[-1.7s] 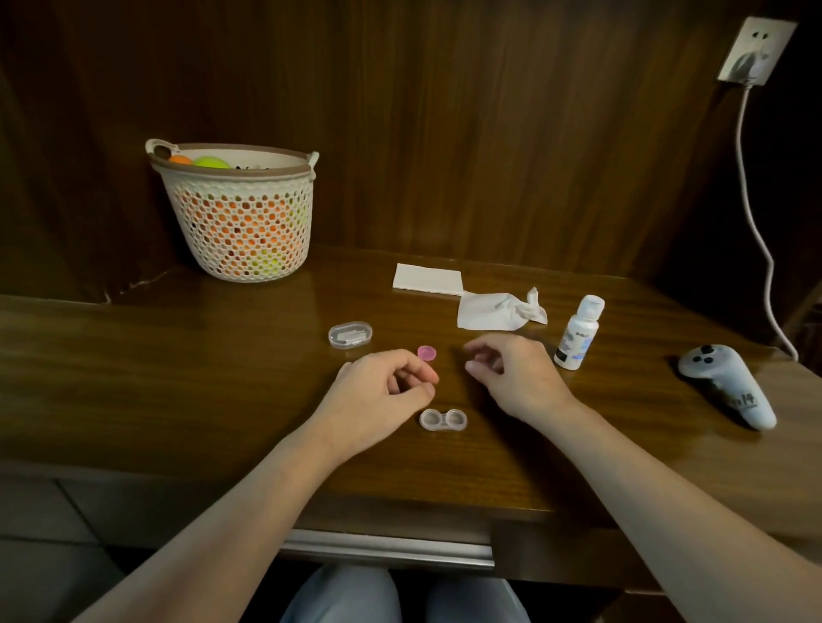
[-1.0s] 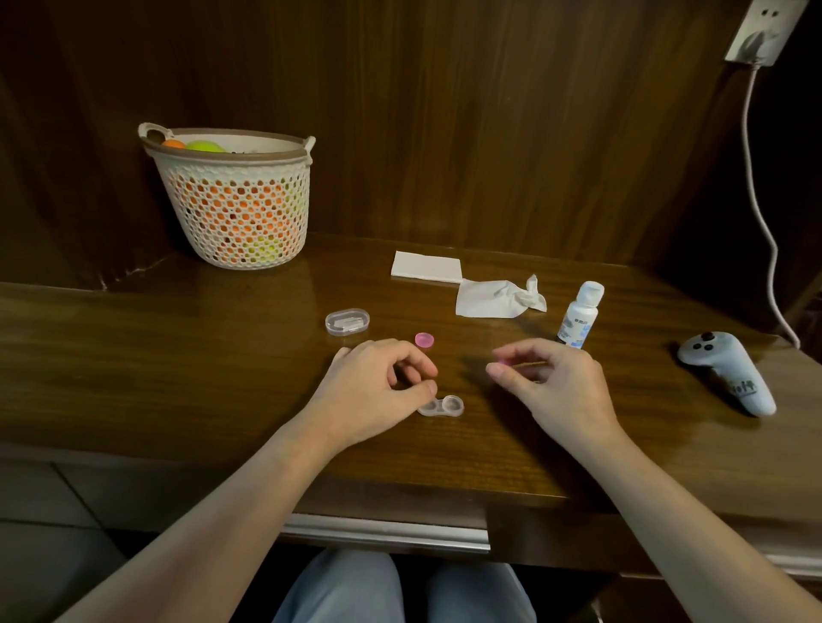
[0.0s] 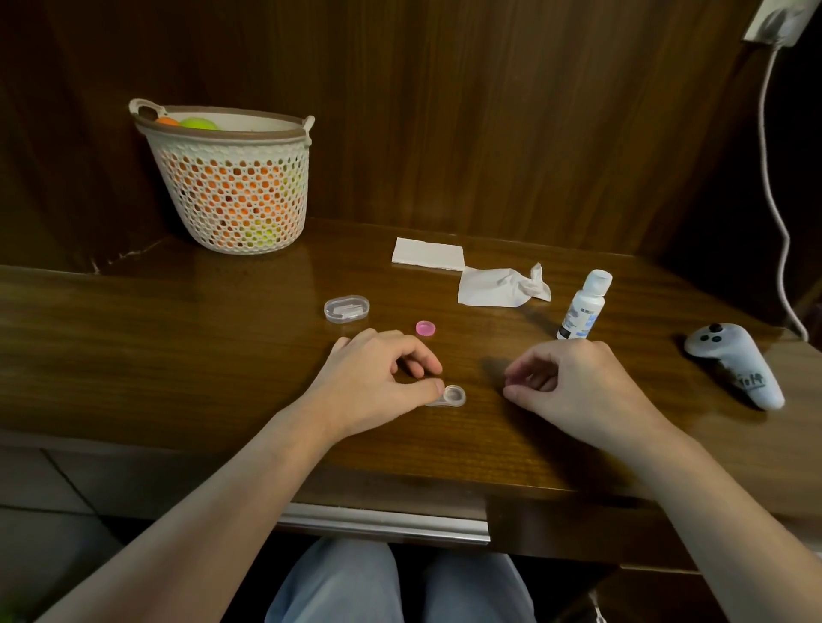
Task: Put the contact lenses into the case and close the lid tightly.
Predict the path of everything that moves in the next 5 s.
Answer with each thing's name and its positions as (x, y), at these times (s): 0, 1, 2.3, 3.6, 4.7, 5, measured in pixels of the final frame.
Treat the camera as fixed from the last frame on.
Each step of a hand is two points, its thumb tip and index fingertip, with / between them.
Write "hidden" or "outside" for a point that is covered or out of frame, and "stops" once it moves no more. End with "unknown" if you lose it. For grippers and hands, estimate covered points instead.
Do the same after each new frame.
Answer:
left hand: (445, 375)/(440, 365) (441, 394)/(433, 380) (441, 396)/(434, 386) stops
right hand: (501, 390)/(504, 377) (454, 402)/(444, 381) (456, 406)/(446, 386) (459, 406)/(440, 387) (439, 411)/(449, 383) (449, 407)/(438, 383)

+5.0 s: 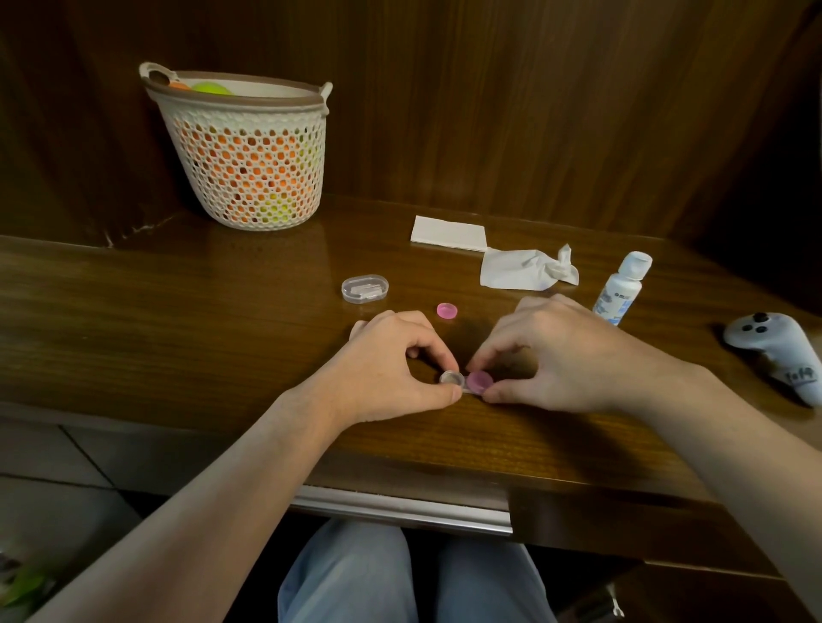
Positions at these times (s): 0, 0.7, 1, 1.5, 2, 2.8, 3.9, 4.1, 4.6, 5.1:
right hand: (474, 394)/(462, 369) (474, 390)/(476, 372) (479, 392)/(466, 375) (469, 389)/(470, 374) (475, 395)/(470, 381) (476, 391)/(476, 381) (481, 387)/(469, 373) (475, 386)/(476, 379) (477, 388)/(472, 381) (473, 385)/(476, 374)

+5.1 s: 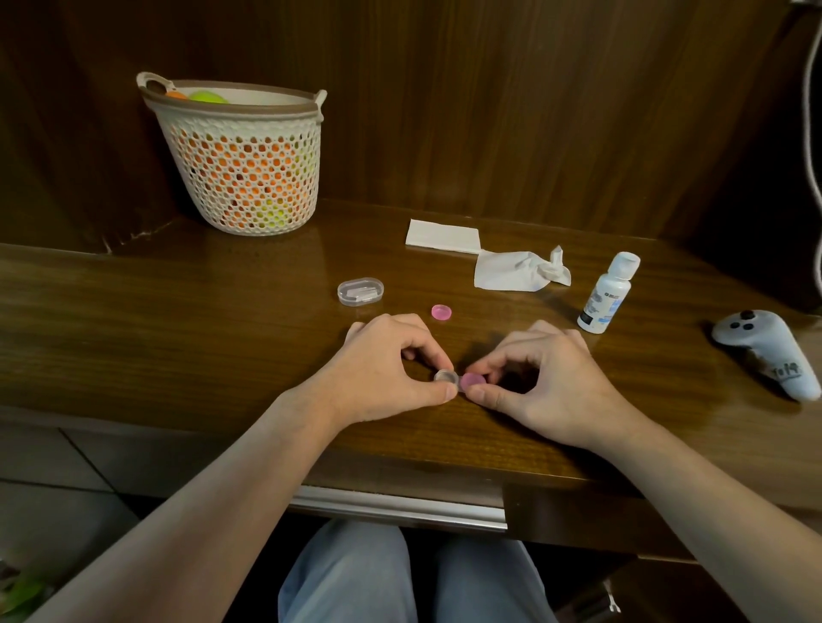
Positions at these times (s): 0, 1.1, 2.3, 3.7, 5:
pink lens case lid: (441, 312) hidden (511, 343) (445, 371) (448, 372)
left hand: (460, 383)/(455, 372) (459, 378)/(451, 365) (428, 326)/(437, 341) (407, 351)/(435, 318) (462, 365)/(454, 342)
right hand: (466, 384)/(470, 374) (431, 308)/(426, 295) (494, 350)/(507, 322) (438, 379)/(436, 361) (464, 396)/(469, 351)

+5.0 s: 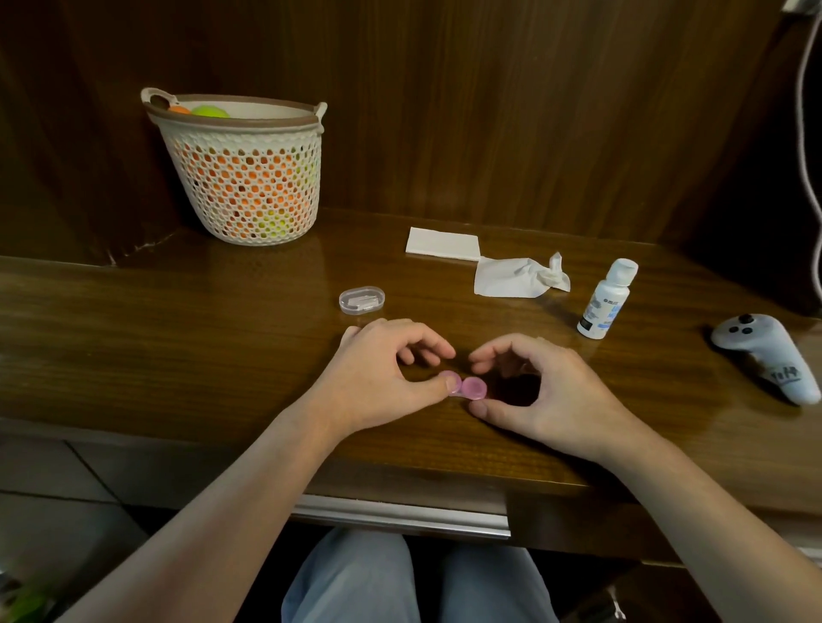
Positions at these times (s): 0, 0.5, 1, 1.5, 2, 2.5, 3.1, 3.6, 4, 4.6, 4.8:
left hand: (464, 373)/(456, 350) (461, 378)/(463, 364) (459, 379)/(461, 367) (448, 379)/(469, 365) (452, 381)/(465, 366) (461, 389)/(464, 349) (444, 382)/(463, 345) (451, 381)/(464, 368) (448, 381)/(465, 370) (464, 395)/(454, 365) (452, 382)/(471, 339)
right hand: (466, 404)/(471, 360) (469, 391)/(464, 376) stops

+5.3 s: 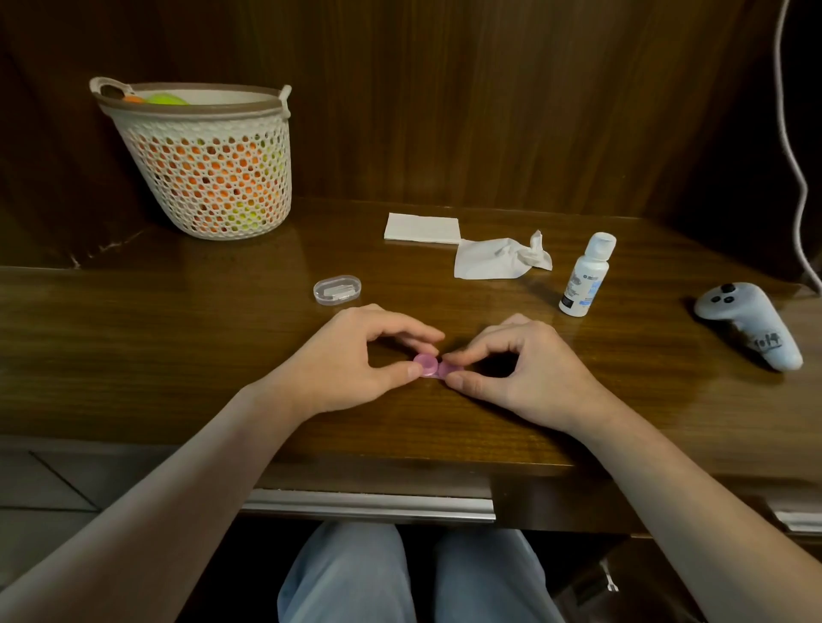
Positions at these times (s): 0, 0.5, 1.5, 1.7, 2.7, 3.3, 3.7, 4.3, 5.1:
left hand: (421, 365)/(441, 335) (424, 365)/(441, 334) (422, 367)/(439, 343) (427, 369)/(445, 350) (428, 371)/(448, 343) (420, 363)/(446, 350) (436, 369)/(430, 355) (433, 370)/(438, 353) (427, 367)/(438, 353)

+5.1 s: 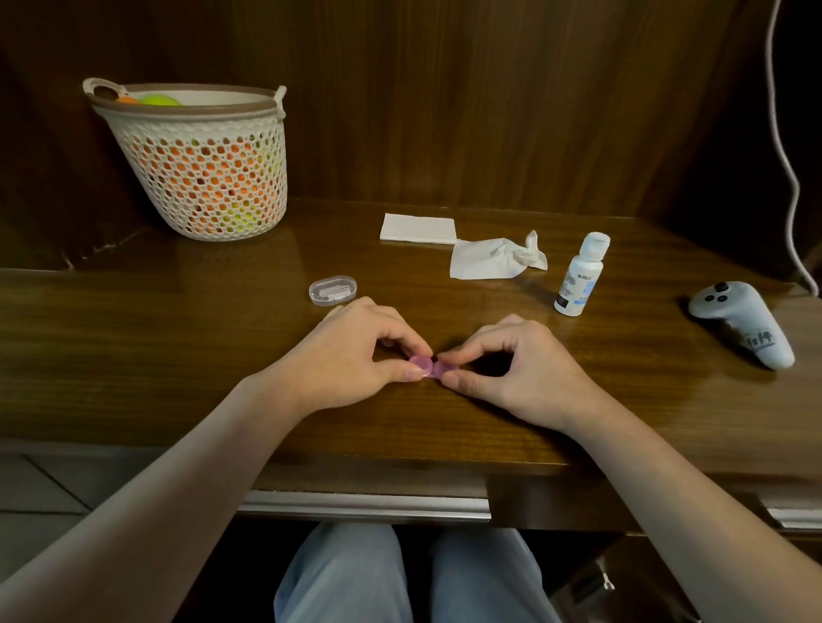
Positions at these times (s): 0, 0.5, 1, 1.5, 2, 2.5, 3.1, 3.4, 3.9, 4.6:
left hand: (423, 367)/(434, 353) (435, 364)/(426, 353) (427, 367)/(438, 357) (435, 360)/(427, 350) (436, 358)/(441, 334) (432, 355)/(433, 349) (427, 358)/(432, 355) (432, 360)/(435, 351) (343, 273)/(343, 292) (335, 292)/(335, 273)
right hand: (444, 375)/(440, 363) (443, 370)/(437, 351) (444, 367)/(444, 363) (442, 364)/(442, 357) (444, 360)/(442, 354) (440, 362)/(440, 357) (444, 367)/(445, 364) (444, 362)/(440, 355) (438, 299)/(428, 283) (345, 300)/(336, 274)

